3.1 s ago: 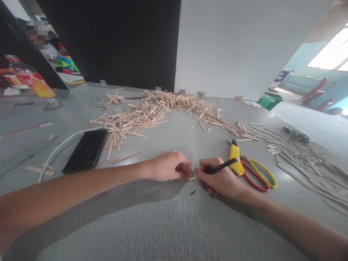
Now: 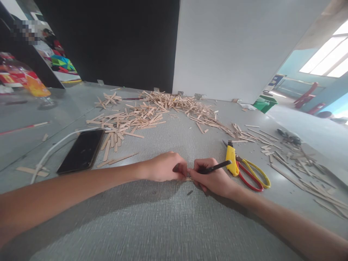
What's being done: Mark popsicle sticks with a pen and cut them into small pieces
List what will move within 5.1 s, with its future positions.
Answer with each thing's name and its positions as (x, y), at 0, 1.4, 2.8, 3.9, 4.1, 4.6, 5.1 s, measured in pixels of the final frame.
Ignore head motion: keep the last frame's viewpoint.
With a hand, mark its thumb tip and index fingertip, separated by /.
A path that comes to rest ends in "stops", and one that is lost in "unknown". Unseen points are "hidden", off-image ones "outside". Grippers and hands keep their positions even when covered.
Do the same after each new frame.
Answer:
black pen: (214, 167) (214, 167) (214, 166) (220, 165) (195, 158) (190, 150) (190, 150)
yellow utility knife: (232, 159) (232, 159) (232, 159) (232, 159) (232, 159) (231, 162) (240, 151)
wooden popsicle stick: (189, 179) (190, 179) (190, 179) (193, 179) (196, 180) (205, 190) (202, 189)
left hand: (185, 181)/(184, 180) (184, 181)/(185, 180) (184, 181)/(184, 180) (181, 178)/(184, 182) (181, 187)/(184, 188) (202, 224)/(196, 188) (200, 223)/(206, 194)
right hand: (187, 172)/(199, 180) (189, 173)/(201, 179) (192, 173)/(201, 179) (194, 159)/(199, 168) (204, 151)/(199, 144) (235, 154)/(225, 156) (233, 157)/(229, 158)

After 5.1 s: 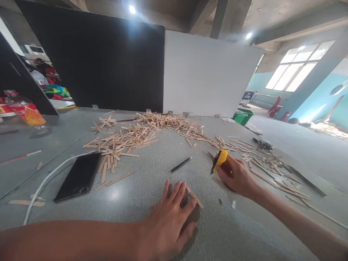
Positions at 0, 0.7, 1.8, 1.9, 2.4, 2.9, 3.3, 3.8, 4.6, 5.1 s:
yellow utility knife: (219, 161) (226, 190) (227, 193) (227, 193) (227, 194) (227, 197) (228, 204) (229, 207) (230, 209) (232, 209)
left hand: (195, 228)/(198, 202) (191, 226)/(202, 200) (190, 227)/(202, 200) (191, 227)/(202, 200) (190, 226)/(203, 199) (194, 229)/(205, 204) (196, 232)/(207, 207) (196, 233)/(206, 208) (196, 233)/(205, 211) (196, 235)/(205, 208)
right hand: (217, 167)/(214, 167) (199, 184)/(201, 191) (198, 187)/(201, 194) (197, 187)/(201, 194) (198, 187)/(200, 194) (198, 187)/(199, 193) (199, 191)/(199, 197) (199, 193)/(200, 198) (200, 194)/(205, 201) (201, 195)/(206, 202)

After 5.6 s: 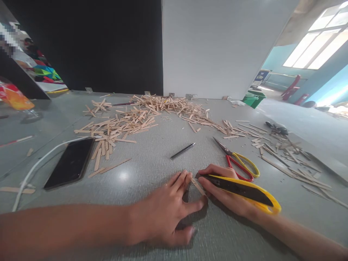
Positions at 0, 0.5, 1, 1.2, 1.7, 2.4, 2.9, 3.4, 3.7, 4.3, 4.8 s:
yellow utility knife: (240, 188) (237, 189) (237, 193) (238, 199) (241, 205) (243, 206) (243, 203) (240, 196) (239, 195) (239, 200) (240, 203)
left hand: (195, 236)/(210, 198) (196, 236)/(210, 198) (196, 235)/(213, 201) (197, 236)/(213, 199) (194, 228)/(209, 200) (192, 224)/(211, 199) (193, 225)/(213, 199) stops
right hand: (200, 179)/(200, 180) (199, 179)/(202, 185) (199, 177)/(204, 188) (200, 179)/(208, 192) (201, 182)/(206, 194) (202, 184)/(210, 195) (204, 184)/(210, 196) (201, 180)/(205, 189) (200, 181)/(205, 189) (200, 182)/(203, 190) (200, 184)/(205, 192)

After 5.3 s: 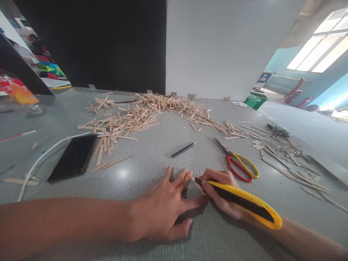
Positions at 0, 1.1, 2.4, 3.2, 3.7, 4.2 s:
yellow utility knife: (241, 200) (250, 197) (238, 194) (241, 195) (243, 198) (244, 191)

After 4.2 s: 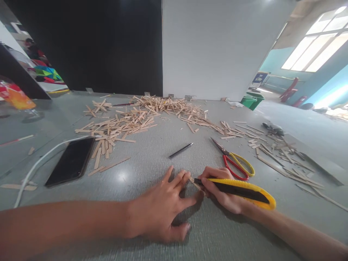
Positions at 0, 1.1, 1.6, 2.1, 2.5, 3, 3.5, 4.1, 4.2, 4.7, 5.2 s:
yellow utility knife: (238, 189) (228, 170) (217, 187) (209, 192) (210, 193) (211, 194) (209, 191) (205, 196) (205, 191) (206, 187) (204, 186)
wooden popsicle stick: (196, 185) (194, 158) (188, 188) (188, 189) (190, 188) (189, 194) (188, 190) (188, 192) (188, 189) (188, 189) (187, 186)
left hand: (192, 231)/(206, 192) (190, 166)/(188, 170) (186, 192)/(175, 196) (186, 193)/(175, 196) (185, 191)/(176, 194) (182, 195)/(174, 201) (181, 197)/(174, 200) (180, 199)/(172, 201) (180, 200)/(172, 200) (181, 200)/(172, 201) (183, 198)/(172, 200)
right hand: (200, 179)/(207, 191) (219, 164)/(225, 144) (213, 191)/(204, 178) (210, 196)/(203, 190) (211, 198)/(203, 188) (211, 197)/(215, 200) (209, 191)/(213, 197) (216, 188)/(214, 197) (211, 189)/(213, 196) (209, 189)/(210, 193) (213, 188)/(211, 193)

